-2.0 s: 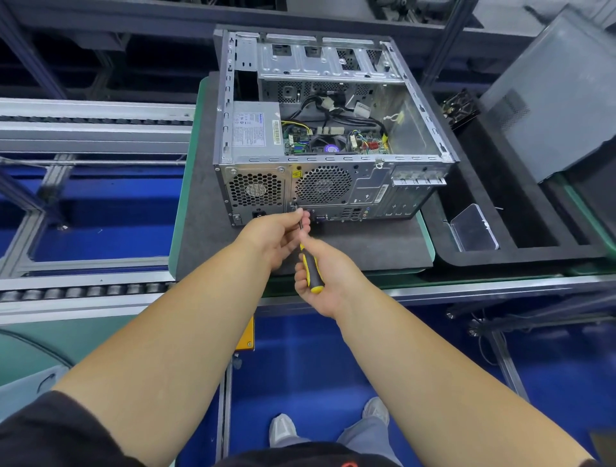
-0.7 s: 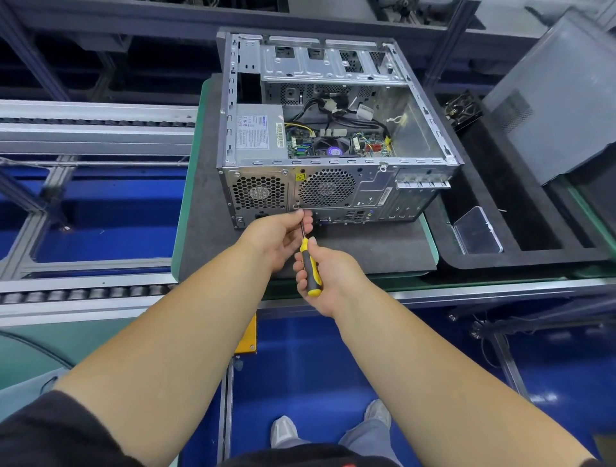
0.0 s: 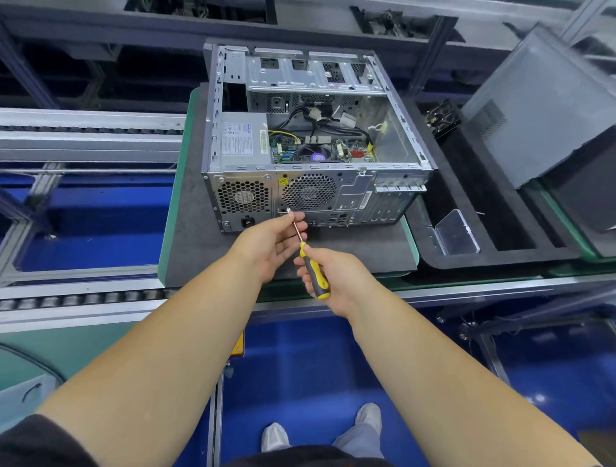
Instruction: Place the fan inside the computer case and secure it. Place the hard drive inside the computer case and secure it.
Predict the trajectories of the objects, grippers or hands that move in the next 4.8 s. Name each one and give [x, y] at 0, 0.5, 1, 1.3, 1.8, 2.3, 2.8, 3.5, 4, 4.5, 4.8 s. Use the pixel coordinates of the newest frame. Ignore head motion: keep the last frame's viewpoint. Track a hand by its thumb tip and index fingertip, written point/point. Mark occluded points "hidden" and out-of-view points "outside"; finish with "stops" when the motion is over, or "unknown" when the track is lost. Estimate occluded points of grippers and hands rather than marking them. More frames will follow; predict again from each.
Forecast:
yellow and black screwdriver: [307, 256] [374, 195] [459, 166] [463, 178] [413, 218] stops
hard drive with green circuit board: [442, 119] [442, 119] [442, 119] [442, 119] [442, 119] [442, 119] [442, 119] [444, 118] [438, 118] [472, 67] [461, 66]
left hand: [291, 216]/[303, 217] [327, 174]/[344, 174] [389, 136]/[403, 130] [422, 125]/[433, 118] [400, 124]/[413, 116] [403, 89]/[417, 82] [443, 65]/[459, 58] [454, 79]/[462, 73] [443, 81]/[452, 73] [451, 80]/[458, 70] [451, 65]/[447, 66]
right hand: [303, 243]/[293, 262] [366, 196]/[360, 200] [457, 167]/[450, 174] [462, 178]/[468, 188] [415, 213]/[420, 210] [423, 194]/[433, 198] [485, 115]/[486, 126] [462, 119]/[463, 126] [450, 114]/[456, 116] [502, 36]/[499, 40] [497, 27]/[498, 35]

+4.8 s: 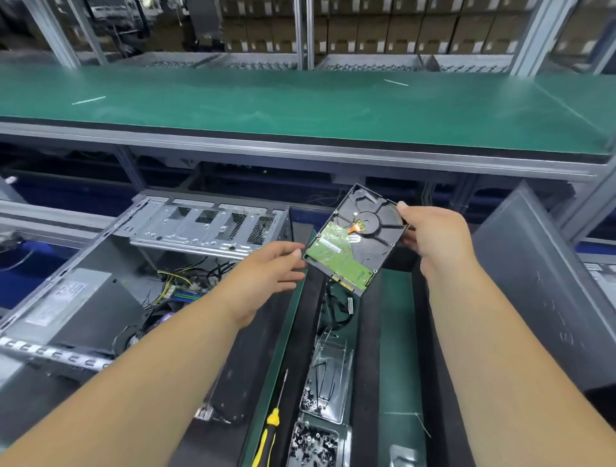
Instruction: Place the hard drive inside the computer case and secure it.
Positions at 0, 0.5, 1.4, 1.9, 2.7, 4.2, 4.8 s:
hard drive with green circuit board: [356, 239] [285, 262] [180, 287] [212, 285] [230, 270] [226, 266] [226, 266]
left hand: [298, 252]/[306, 247] [240, 262]/[253, 267] [160, 286]/[168, 290] [199, 284]/[198, 286] [207, 275]/[214, 270] [196, 273]/[202, 272] [182, 242]/[189, 248]
right hand: [392, 203]/[395, 213] [321, 220]/[329, 228] [189, 288]/[193, 291] [208, 299]/[216, 299] [226, 274]/[234, 275] [217, 267]/[234, 273] [271, 234]/[256, 230]

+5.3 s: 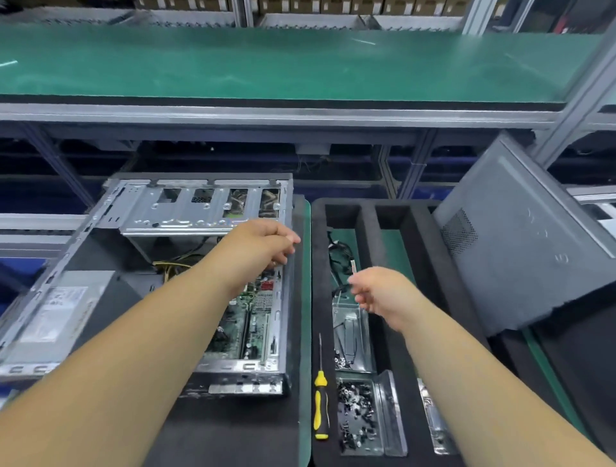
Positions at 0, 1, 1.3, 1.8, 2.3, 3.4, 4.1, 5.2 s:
yellow and black screwdriver: [321, 385] [362, 316] [393, 300] [357, 276] [377, 303] [365, 338] [435, 260] [454, 230]
small silver screw: hidden hidden hidden hidden hidden hidden [386, 297] [375, 260]
left hand: [286, 238]/[299, 243] [354, 264]/[352, 263] [360, 257]/[354, 269] [304, 253]/[308, 268] [326, 310]/[329, 304] [344, 321]/[346, 311] [354, 288]/[362, 296] [360, 264]/[367, 259]
right hand: [351, 282]/[351, 287] [349, 288]/[350, 295] [367, 276]/[363, 282] [383, 284]/[377, 279] [401, 274]/[387, 288] [354, 329]/[369, 328] [426, 229]/[433, 245] [455, 189]/[439, 202]

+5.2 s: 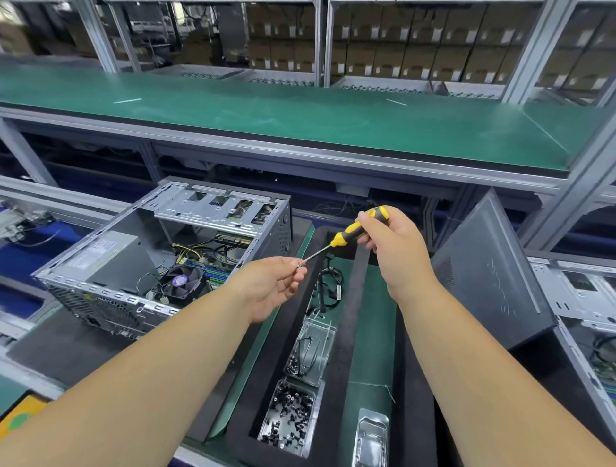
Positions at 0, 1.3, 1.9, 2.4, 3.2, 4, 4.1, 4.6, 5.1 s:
yellow and black screwdriver: [342, 239] [216, 180] [224, 176] stops
small silver screw: [302, 262] [195, 199] [205, 197] [210, 198] [214, 201] stops
left hand: [297, 266]/[306, 264] [225, 237]/[224, 238] [228, 237]/[233, 242] stops
right hand: [364, 213]/[359, 224] [223, 168]/[226, 167] [230, 164]/[231, 163] [231, 164]/[233, 161] [224, 166]/[223, 153] [216, 159]/[226, 160] [217, 155]/[224, 157] [219, 158]/[217, 148] [215, 158]/[224, 143]

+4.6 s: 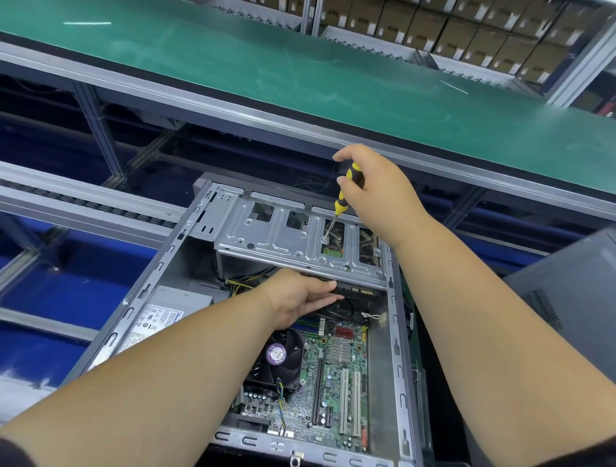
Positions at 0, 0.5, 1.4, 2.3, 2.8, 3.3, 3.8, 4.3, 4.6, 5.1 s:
yellow and black screwdriver: [342, 204] [344, 206] [343, 205] [341, 201] [341, 204] [339, 202] [338, 202] [339, 203] [338, 205] [447, 245]
left hand: [336, 289]/[335, 289] [335, 289]/[334, 289] [335, 290]/[333, 289] [335, 291]/[334, 289] [335, 289]/[334, 289] [335, 289]/[334, 288] [335, 289]/[334, 288] [336, 290]/[334, 289] [336, 288]/[333, 286] [325, 288]/[309, 302]
right hand: [342, 176]/[335, 157] [334, 173]/[344, 148] [348, 178]/[339, 158] [346, 182]/[337, 149] [336, 181]/[336, 142] [340, 183]/[331, 148] [341, 189]/[328, 159] [338, 189]/[335, 171] [337, 191]/[332, 160] [464, 232]/[482, 215]

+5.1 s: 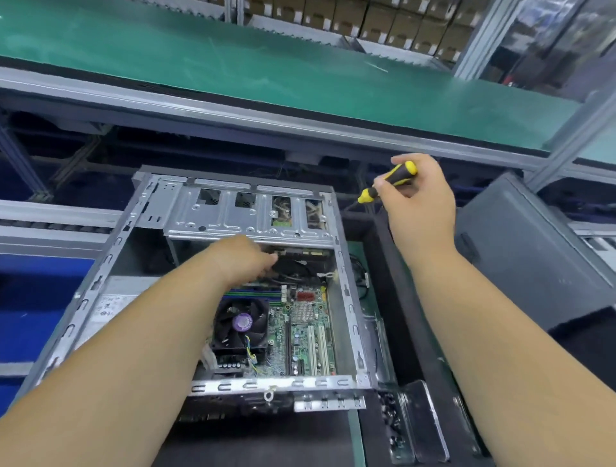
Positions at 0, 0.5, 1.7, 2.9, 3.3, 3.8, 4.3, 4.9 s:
yellow and black screwdriver: [371, 194] [410, 274] [392, 336] [397, 359] [392, 363] [404, 351] [433, 290] [439, 278]
small silver screw: hidden hidden hidden hidden hidden hidden [395, 318] [407, 304]
left hand: [277, 253]/[266, 271] [369, 268]/[374, 270] [399, 303]/[395, 304] [391, 303]/[386, 307] [390, 304]/[385, 308] [389, 303]/[385, 307] [385, 290]/[393, 293] [411, 311]/[413, 307]
right hand: [382, 180]/[392, 163] [416, 261]/[421, 252] [388, 325]/[389, 315] [395, 350]/[395, 340] [390, 357]/[388, 346] [402, 341]/[404, 331] [450, 272]/[449, 273] [460, 260]/[457, 259]

